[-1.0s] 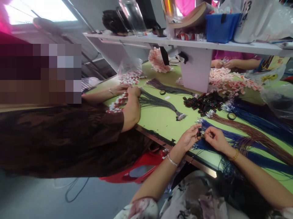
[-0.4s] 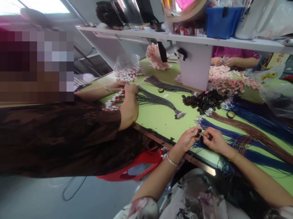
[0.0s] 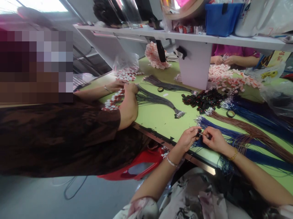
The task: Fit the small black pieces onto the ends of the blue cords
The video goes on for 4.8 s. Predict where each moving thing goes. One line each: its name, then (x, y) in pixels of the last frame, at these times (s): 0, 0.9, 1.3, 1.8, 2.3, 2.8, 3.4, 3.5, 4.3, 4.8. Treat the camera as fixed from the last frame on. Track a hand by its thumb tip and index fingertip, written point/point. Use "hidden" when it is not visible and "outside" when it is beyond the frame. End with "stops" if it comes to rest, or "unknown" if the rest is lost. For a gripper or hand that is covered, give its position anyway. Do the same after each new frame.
small black piece: (199, 133) (198, 135) (202, 133) (202, 130) (202, 132) (202, 133) (206, 131) stops
blue cord with metal tip: hidden hidden (210, 123) (206, 127) (205, 132) (205, 133) hidden hidden hidden hidden
left hand: (199, 130)/(201, 129) (200, 132)/(200, 130) (204, 132)/(202, 128) (202, 130)/(202, 127) (202, 131)/(202, 128) (204, 132)/(202, 129) stops
right hand: (205, 136)/(206, 138) (209, 128)/(208, 129) (210, 124)/(210, 125) (207, 128)/(207, 130) (208, 134)/(209, 136) (207, 134)/(207, 137) (219, 117)/(220, 117) (221, 116)/(222, 118) (219, 114)/(219, 116) (216, 110)/(216, 112)

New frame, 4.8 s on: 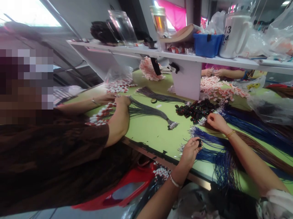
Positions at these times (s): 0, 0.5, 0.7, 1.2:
right hand: (209, 120)/(209, 121) (209, 136)/(209, 138) (208, 140)/(209, 141) (208, 140)/(208, 142)

